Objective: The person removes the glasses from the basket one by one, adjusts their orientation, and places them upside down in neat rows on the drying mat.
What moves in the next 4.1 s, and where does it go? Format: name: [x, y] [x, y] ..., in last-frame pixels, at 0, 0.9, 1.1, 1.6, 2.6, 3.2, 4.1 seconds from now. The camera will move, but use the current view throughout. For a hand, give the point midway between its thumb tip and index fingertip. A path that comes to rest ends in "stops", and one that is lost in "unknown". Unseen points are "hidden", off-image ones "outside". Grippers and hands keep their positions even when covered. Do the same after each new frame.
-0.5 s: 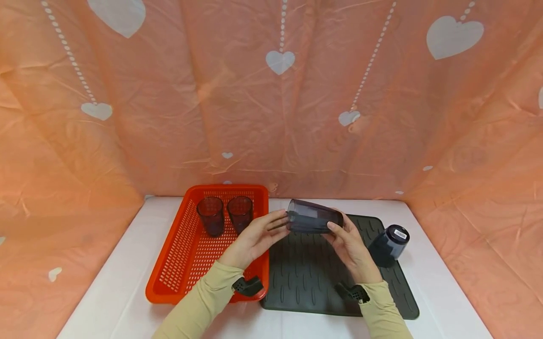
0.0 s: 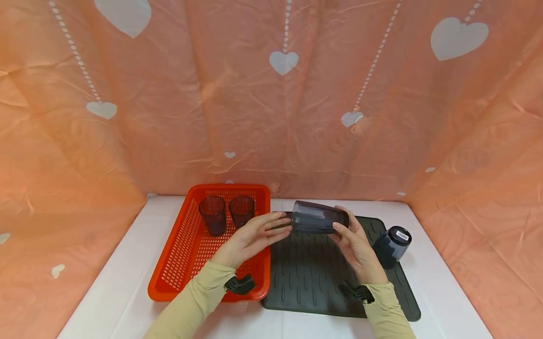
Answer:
smoky translucent drinking glass: [320, 218] [344, 222] [348, 223] [358, 229] [361, 236] [359, 241] [357, 244]
left hand: [278, 214] [236, 208] [227, 209] [206, 211] [189, 208] [191, 203] [203, 203]
right hand: [331, 215] [355, 219] [359, 218] [367, 221] [365, 227] [361, 232] [356, 233]

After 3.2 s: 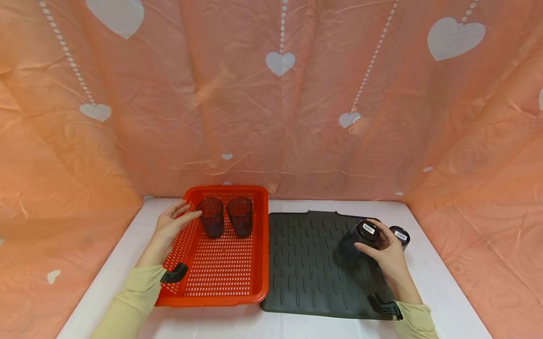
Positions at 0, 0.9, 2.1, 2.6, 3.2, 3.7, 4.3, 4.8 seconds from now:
left hand: [188, 205] [200, 205] unknown

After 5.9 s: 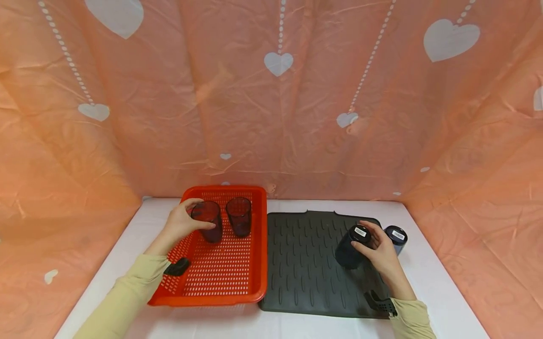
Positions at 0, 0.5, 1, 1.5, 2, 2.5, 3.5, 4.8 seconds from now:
smoky translucent drinking glass: [208, 221] [205, 222] [209, 222] [218, 220] [230, 220] [242, 222] [256, 223] [275, 223]
left hand: [205, 212] [202, 213] [205, 212] [205, 209] [211, 211] [222, 215] [233, 216] [250, 219]
right hand: [353, 233] [353, 233] [353, 233] [354, 233] [353, 233] [353, 232] [356, 223] [330, 220]

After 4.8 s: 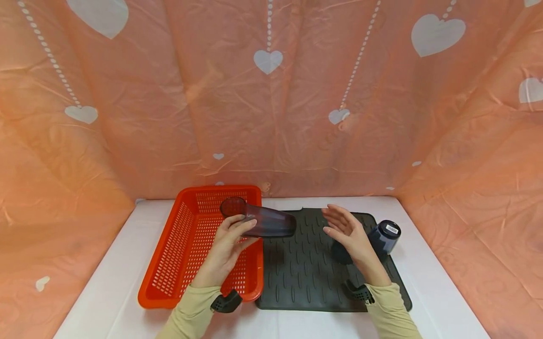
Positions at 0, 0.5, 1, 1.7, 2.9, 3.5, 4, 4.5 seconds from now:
smoky translucent drinking glass: [269, 221] [280, 223] [285, 224] [288, 224] [291, 225] [295, 224] stops
left hand: [244, 219] [253, 219] [260, 221] [263, 221] [266, 221] [270, 222] stops
right hand: [324, 217] [315, 219] [310, 221] [307, 219] [303, 223] [308, 221] [311, 219] [313, 217]

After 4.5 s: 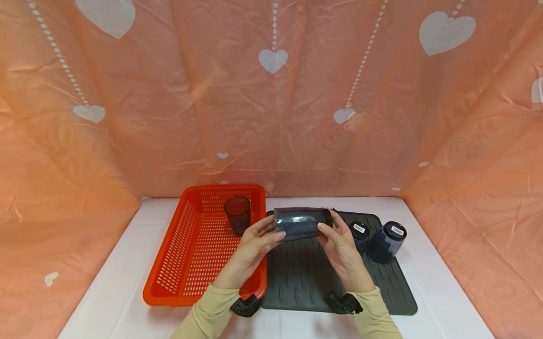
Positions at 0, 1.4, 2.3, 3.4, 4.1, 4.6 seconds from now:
smoky translucent drinking glass: [303, 223] [315, 224] [322, 225] [323, 230] stops
left hand: [275, 224] [267, 228] [238, 222] [220, 206] [220, 204] [225, 204]
right hand: [317, 218] [330, 215] [335, 214] [326, 220] [326, 222] [323, 224]

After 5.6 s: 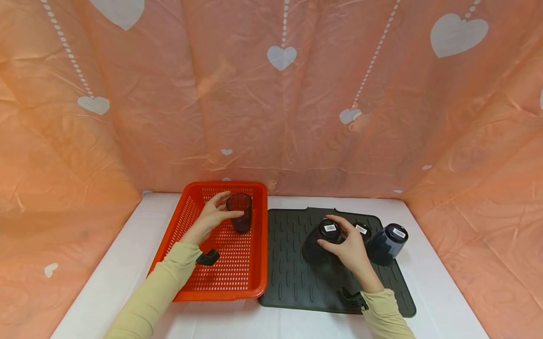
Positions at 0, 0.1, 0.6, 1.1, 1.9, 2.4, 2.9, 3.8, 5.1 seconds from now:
left hand: [233, 202] [233, 202] [234, 202] [234, 202] [234, 203] [236, 203] [237, 203] [235, 205] [221, 203]

